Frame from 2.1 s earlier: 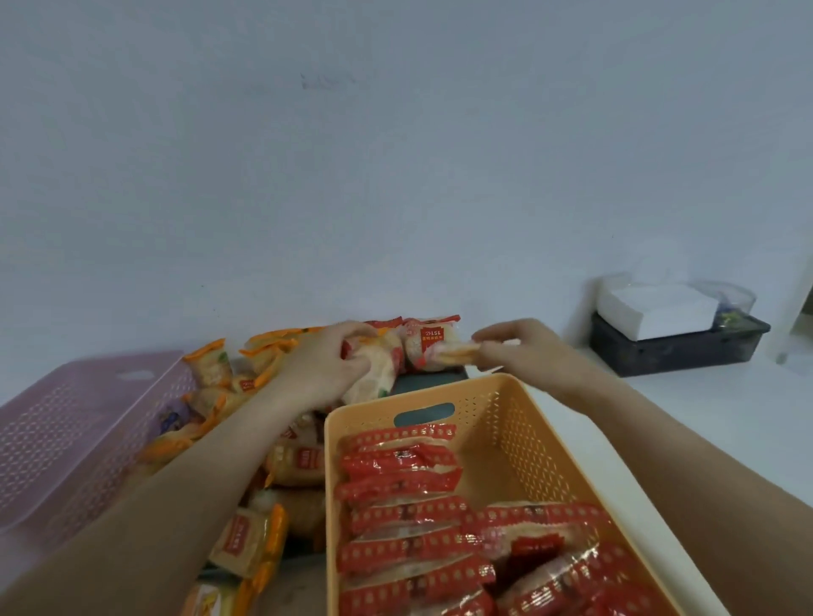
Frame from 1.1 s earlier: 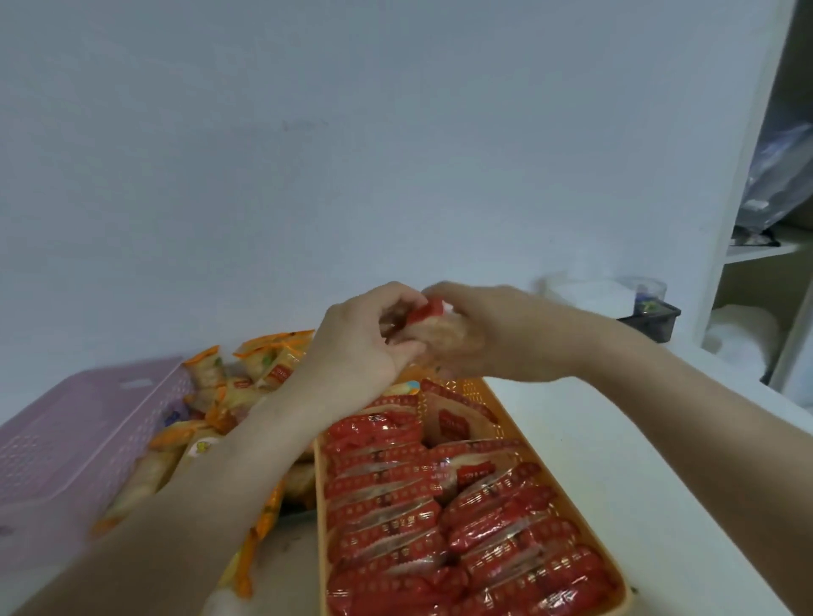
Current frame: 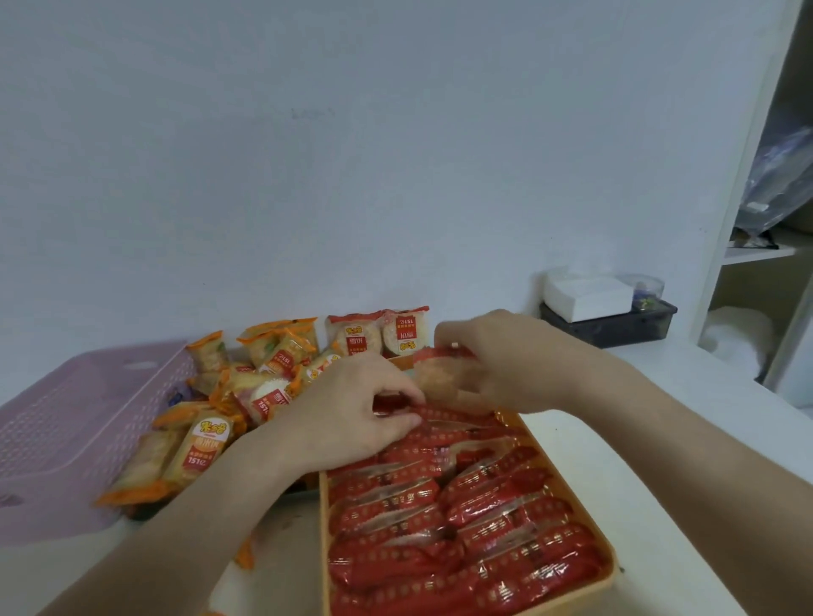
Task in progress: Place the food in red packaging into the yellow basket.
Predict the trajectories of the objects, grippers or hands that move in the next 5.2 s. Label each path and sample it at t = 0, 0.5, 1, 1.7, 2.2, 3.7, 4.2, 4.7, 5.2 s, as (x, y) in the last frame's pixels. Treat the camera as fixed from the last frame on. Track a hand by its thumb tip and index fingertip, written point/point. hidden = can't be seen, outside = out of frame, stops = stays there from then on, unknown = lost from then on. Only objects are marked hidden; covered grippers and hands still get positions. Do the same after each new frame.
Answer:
yellow perforated basket: (455, 502) (455, 502) (455, 502) (455, 502) (455, 502) (455, 502) (455, 502) (464, 459) (470, 495)
red-wrapped round cracker packet: (356, 335) (356, 335) (356, 335) (363, 347) (356, 312) (382, 385) hidden hidden hidden
red-wrapped round cracker packet: (405, 330) (405, 330) (405, 330) (399, 335) (420, 322) (430, 380) hidden hidden hidden
left hand: (427, 412)/(431, 405) (413, 392)/(417, 367) (401, 382)/(409, 386) (357, 332)/(359, 312) (342, 286)/(351, 279) (363, 360)/(380, 350) (369, 392)/(381, 375) (351, 495)/(344, 462) (352, 500)/(337, 417)
right hand: (434, 381)/(437, 361) (395, 408)/(421, 420) (404, 381)/(419, 424) (408, 329)/(399, 307) (427, 308)/(402, 291) (418, 365)/(423, 358) (398, 401)/(396, 369) (479, 412)/(479, 394) (480, 383)/(524, 429)

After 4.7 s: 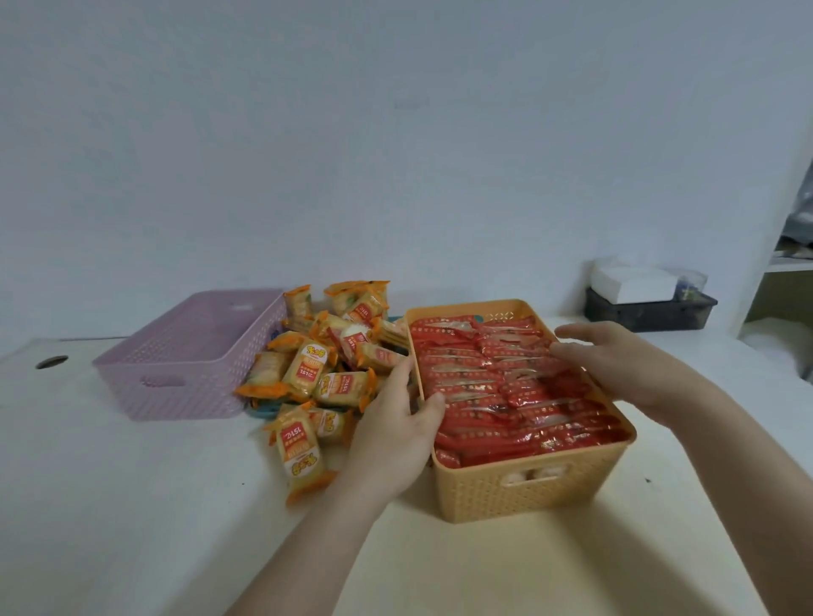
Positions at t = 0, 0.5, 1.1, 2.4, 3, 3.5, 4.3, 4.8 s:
yellow perforated basket: (511, 409) (517, 434) (522, 424) (522, 424) (522, 424) (522, 424) (509, 429) (512, 388)
red-wrapped round cracker packet: (353, 339) (353, 339) (371, 325) (448, 276) (499, 323) hidden hidden hidden
left hand: (450, 384)/(453, 354) (452, 386)/(431, 338) (378, 347)/(368, 335) (428, 305)/(438, 307) (450, 315)/(436, 326) (464, 310)/(465, 294) (453, 370)/(441, 332) (434, 360)/(443, 324)
right hand: (546, 344)/(542, 337) (548, 321)/(580, 363) (375, 340)/(357, 318) (451, 283)/(437, 257) (508, 325)/(509, 333) (492, 302)/(486, 281) (496, 344)/(493, 352) (547, 341)/(554, 303)

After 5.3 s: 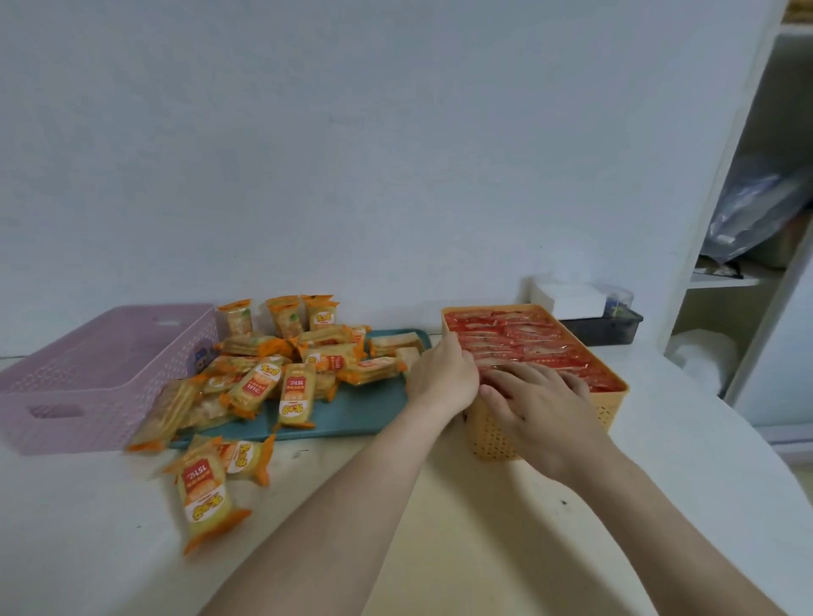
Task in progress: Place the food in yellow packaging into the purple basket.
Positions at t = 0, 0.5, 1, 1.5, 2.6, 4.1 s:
yellow perforated basket: (527, 371) (502, 349) stops
yellow-wrapped cake packet: (205, 493) (205, 493) (220, 479) (265, 446) (273, 462) (285, 460)
yellow-wrapped cake packet: (241, 457) (241, 457) (248, 433) (259, 394) hidden hidden
bunch of yellow-wrapped cake packets: (248, 385) (248, 385) (248, 385) (253, 375) (288, 366) (112, 349)
left hand: (460, 343)/(465, 340) (398, 407)/(420, 371) (256, 440)/(260, 405) (245, 391)/(236, 362) (280, 346)/(258, 331) (255, 460)/(263, 362)
right hand: (485, 379)/(473, 373) (458, 371)/(467, 345) (269, 464)/(290, 375) (238, 446)/(270, 352) (286, 340)/(311, 331) (262, 384)/(258, 327)

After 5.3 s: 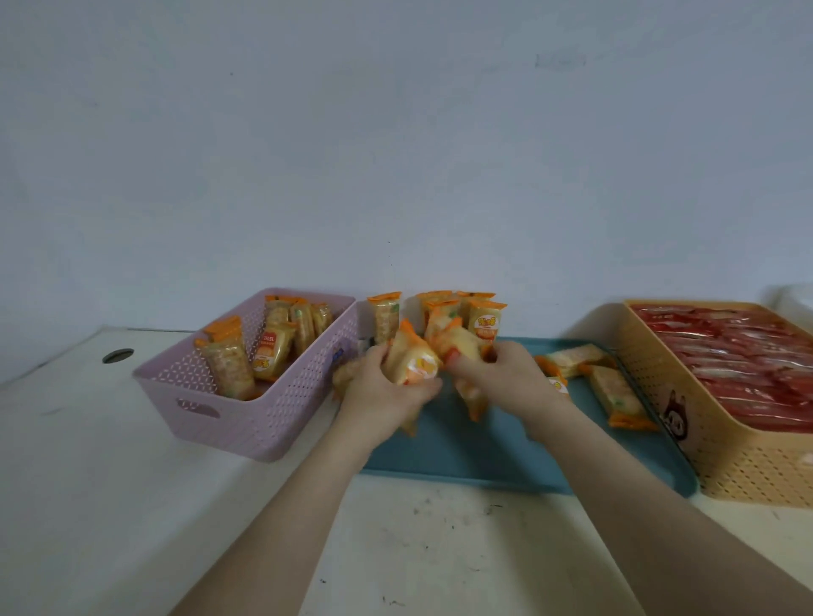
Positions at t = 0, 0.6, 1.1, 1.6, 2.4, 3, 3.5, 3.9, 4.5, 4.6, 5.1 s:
purple perforated basket: (249, 372) (249, 372) (253, 365) (439, 406) (608, 569) stops
bunch of yellow-wrapped cake packets: (434, 359) (263, 340) (258, 344) hidden hidden hidden hidden hidden hidden hidden hidden
yellow-wrapped cake packet: hidden hidden hidden (492, 403) (602, 536) (629, 538) (649, 587) (612, 610) (627, 610) outside outside
yellow-wrapped cake packet: hidden hidden hidden (421, 384) (481, 452) (535, 514) (533, 512) (486, 522) (466, 519) (517, 543) (577, 575)
left hand: (441, 378)/(408, 348) (260, 293)/(221, 295) (162, 341)/(180, 344) (347, 366)/(345, 311) (557, 539)/(519, 546) (555, 534)/(586, 486) (563, 556)/(572, 526) (530, 503)/(521, 462) (456, 508)/(528, 478) (521, 554)/(575, 485) (627, 593)/(538, 613)
right hand: (447, 360)/(458, 378) (276, 302)/(284, 326) (285, 363)/(289, 382) (526, 343)/(527, 377) (599, 514)/(566, 489) (598, 523)/(576, 486) (588, 568)/(556, 496) (587, 555)/(628, 592) (619, 559)/(594, 544) (609, 554)/(591, 549) (579, 457)/(533, 437)

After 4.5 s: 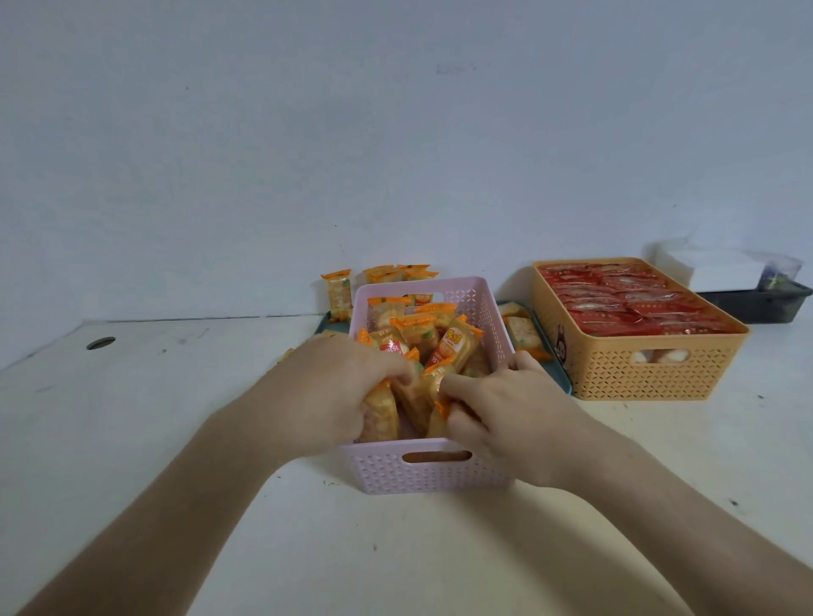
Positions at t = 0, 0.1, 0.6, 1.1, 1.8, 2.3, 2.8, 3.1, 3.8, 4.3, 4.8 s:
yellow-wrapped cake packet: (445, 413) (453, 415) (500, 424) stops
yellow-wrapped cake packet: (380, 410) (413, 419) (446, 428) (439, 420) (431, 410) (442, 419) (441, 421) (441, 421) (428, 427) (434, 429) (446, 433)
yellow-wrapped cake packet: hidden hidden (392, 354) (392, 354) (392, 354) (392, 354) (386, 357) (384, 390) (385, 402) (383, 417) (375, 409)
yellow-wrapped cake packet: hidden hidden hidden hidden hidden hidden hidden hidden (455, 342) (455, 342) (446, 362)
left hand: (368, 398)/(419, 373) (407, 416)/(447, 371) (458, 415)/(416, 450) (429, 382)/(415, 367) (470, 427)/(460, 389) (475, 413)/(463, 406) (389, 358)/(360, 335) (378, 377)/(392, 347) (424, 428)/(416, 403) (419, 380)/(380, 422) (417, 375)/(377, 366)
right hand: (457, 399)/(460, 408) (451, 397)/(458, 412) (455, 355)/(425, 347) (470, 375)/(458, 369) (466, 380)/(449, 362) (461, 363)/(475, 387) (390, 391)/(392, 385) (415, 376)/(404, 373) (419, 438)/(417, 402) (412, 417)/(395, 373) (449, 342)/(459, 314)

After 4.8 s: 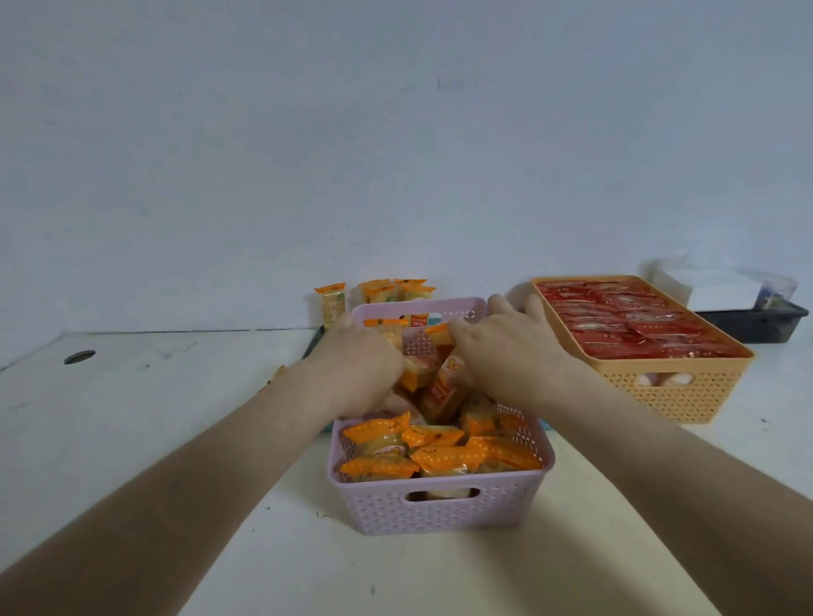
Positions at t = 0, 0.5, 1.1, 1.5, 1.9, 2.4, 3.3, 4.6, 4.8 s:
yellow-wrapped cake packet: (409, 373) (396, 387) (393, 406) (376, 416) stops
yellow-wrapped cake packet: (447, 385) (445, 391) (441, 413) stops
yellow-wrapped cake packet: hidden hidden hidden (427, 386) (429, 382) (417, 366) (437, 391) stops
yellow-wrapped cake packet: hidden hidden (454, 345) (458, 354) (450, 324) (462, 364) (485, 402) stops
left hand: (416, 398)/(374, 387) (403, 399)/(415, 359) (427, 430)/(413, 408) (412, 352)/(422, 356) (415, 399)/(417, 385) (434, 400)/(450, 333) (461, 386)/(455, 380) (407, 378)/(422, 353) (418, 378)/(423, 364)
right hand: (450, 364)/(460, 334) (454, 385)/(424, 341) (431, 436)/(408, 385) (455, 342)/(451, 326) (478, 381)/(443, 363) (478, 357)/(438, 331) (455, 403)/(480, 408) (466, 348)/(443, 336) (474, 364)/(461, 373)

